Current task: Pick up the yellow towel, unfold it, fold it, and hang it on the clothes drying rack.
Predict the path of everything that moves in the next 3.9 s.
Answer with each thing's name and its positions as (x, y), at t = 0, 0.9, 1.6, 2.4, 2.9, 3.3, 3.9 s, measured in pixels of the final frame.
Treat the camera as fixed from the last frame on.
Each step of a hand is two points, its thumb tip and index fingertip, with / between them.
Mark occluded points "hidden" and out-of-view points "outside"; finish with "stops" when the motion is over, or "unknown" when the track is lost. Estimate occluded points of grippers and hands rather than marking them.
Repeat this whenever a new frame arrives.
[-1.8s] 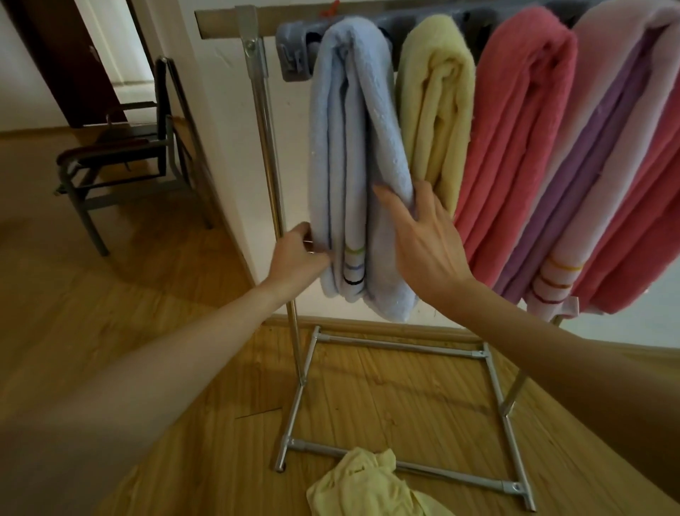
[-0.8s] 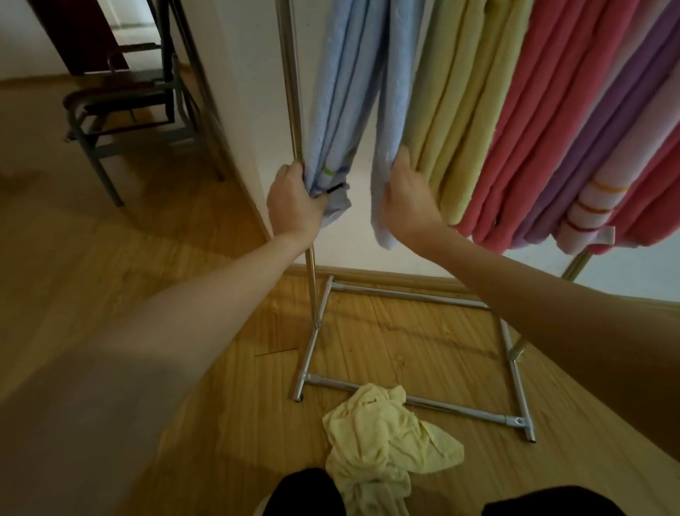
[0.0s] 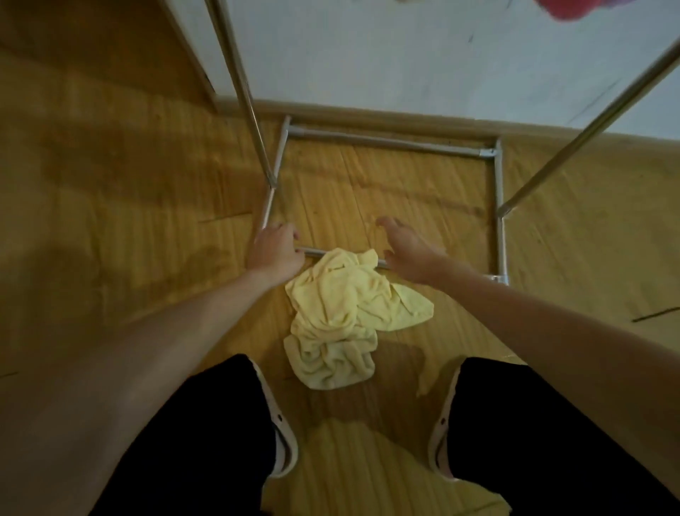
yellow towel: (359, 296) (345, 292) (379, 323) hidden hidden hidden hidden
left hand: (299, 249)/(297, 238) (312, 301)/(306, 307) (377, 267)/(347, 283) unknown
right hand: (391, 249)/(379, 218) (347, 293)/(342, 280) (400, 286)/(398, 279) outside unknown

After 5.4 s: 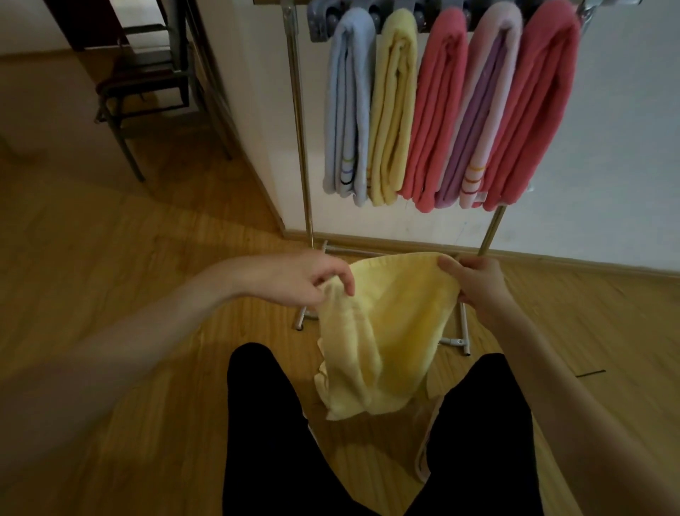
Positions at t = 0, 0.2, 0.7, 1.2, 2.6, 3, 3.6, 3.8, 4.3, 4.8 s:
yellow towel: (385, 330) (391, 338) (387, 325) (387, 327) (407, 311) (406, 312) (392, 300) (399, 313) (414, 359) (368, 366)
left hand: (332, 298)/(360, 299) (343, 297)/(368, 303) (413, 242)/(416, 241) (411, 246)/(406, 240) (371, 289)/(374, 275) (351, 238)/(351, 231) (370, 269)/(387, 267) (364, 330)/(383, 320) (403, 337)/(401, 345) (405, 283)/(398, 276)
right hand: (441, 257)/(440, 272) (435, 261)/(430, 272) (429, 237)/(420, 239) (421, 247)/(404, 237) (444, 238)/(430, 232) (475, 230)/(463, 225) (466, 219)/(451, 212) (446, 230)/(427, 223) (441, 251)/(424, 243) (400, 262)/(398, 251)

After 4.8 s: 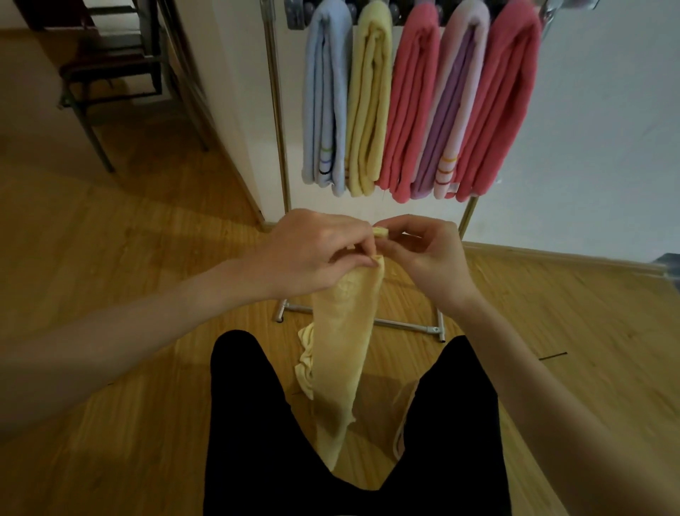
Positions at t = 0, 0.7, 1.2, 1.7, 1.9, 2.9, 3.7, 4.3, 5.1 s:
yellow towel: (343, 340) (353, 298) (363, 275) (386, 257) (381, 283) (336, 271) (313, 147) outside (293, 24)
left hand: (377, 260)/(371, 254) (390, 205)/(381, 195) (344, 308)/(336, 275) (355, 312)/(350, 309) (348, 295)/(345, 297) (366, 224)/(367, 231) (275, 134)/(296, 131) outside (265, 39)/(279, 23)
right hand: (374, 242)/(372, 231) (377, 228)/(380, 204) (381, 198)/(388, 178) (443, 169)/(454, 152) (466, 221)/(485, 212) (367, 261)/(359, 255) (360, 140)/(323, 146) (284, 8)/outside (307, 66)/(305, 24)

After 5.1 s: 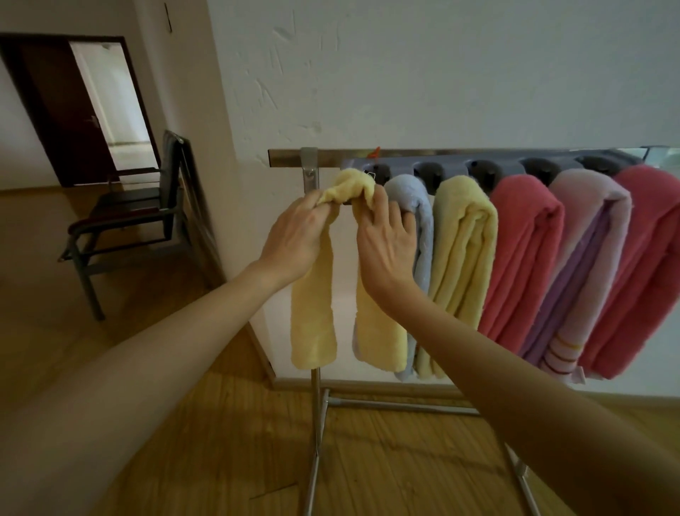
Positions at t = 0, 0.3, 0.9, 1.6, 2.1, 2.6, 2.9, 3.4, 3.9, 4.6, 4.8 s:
yellow towel: (345, 197) (334, 173) (335, 213) (349, 328) (464, 396) stops
left hand: (320, 219)/(337, 201) (305, 199)/(328, 171) (321, 230)/(344, 205) (328, 278)/(334, 267) (338, 453)/(351, 446) outside outside outside outside outside outside
right hand: (371, 244)/(369, 201) (372, 203)/(375, 169) (371, 248)/(365, 206) (367, 287)/(364, 270) (408, 474)/(395, 443) outside outside outside outside outside outside

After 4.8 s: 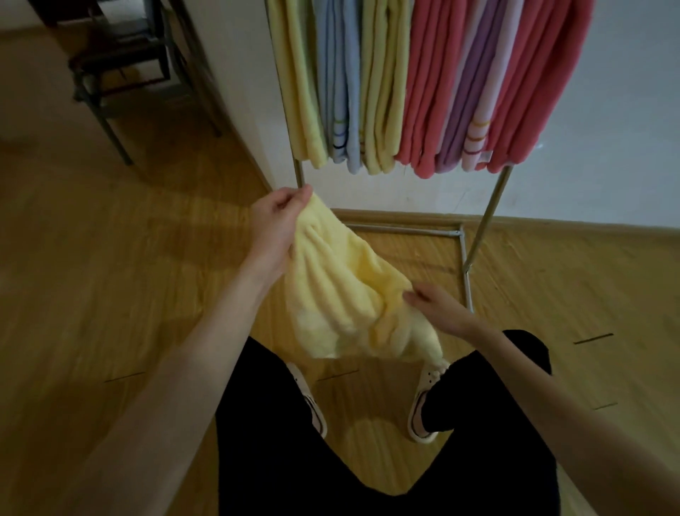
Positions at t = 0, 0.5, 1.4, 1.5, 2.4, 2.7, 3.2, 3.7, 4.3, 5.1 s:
yellow towel: (348, 289) (383, 242) (362, 261) (359, 267) (387, 247) (382, 231) (368, 240) (353, 247) (411, 290) (371, 312)
left hand: (310, 187)/(315, 197) (338, 198)/(342, 191) (337, 217)/(339, 214) (336, 189)/(336, 188) (341, 128)/(335, 147) (345, 90)/(341, 137) (315, 58)/(320, 104) (267, 91)/(287, 93) (336, 246)/(384, 231) (417, 189)/(409, 191)
right hand: (404, 294)/(408, 308) (423, 149)/(406, 158) (418, 183)/(422, 175) (424, 192)/(430, 183) (416, 171)/(396, 215) (378, 210)/(389, 199) (439, 219)/(437, 221) (458, 212)/(456, 235) (445, 193)/(440, 200) (415, 190)/(399, 181)

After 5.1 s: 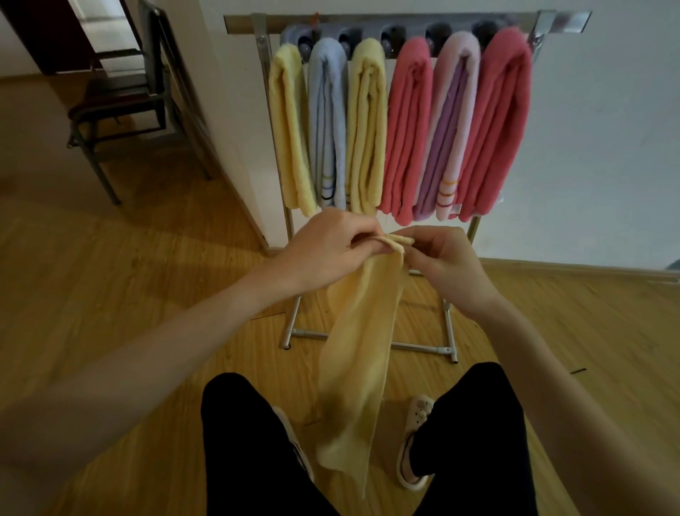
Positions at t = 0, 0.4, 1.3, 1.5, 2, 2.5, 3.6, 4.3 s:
yellow towel: (361, 351) (360, 331) (378, 318) (369, 320) (349, 310) (366, 326) (371, 331) (350, 339)
left hand: (396, 244)/(390, 245) (386, 242)/(376, 246) (327, 273)/(332, 266) (318, 238)/(319, 228) (306, 215)/(308, 214) (324, 279)/(328, 266) (349, 288)/(352, 297) (362, 247)/(344, 248)
right hand: (395, 244)/(382, 237) (398, 247)/(372, 241) (420, 245)/(399, 237) (426, 243)/(407, 233) (405, 238)/(384, 222) (412, 241)/(395, 226) (402, 247)/(392, 237) (375, 261)/(374, 248)

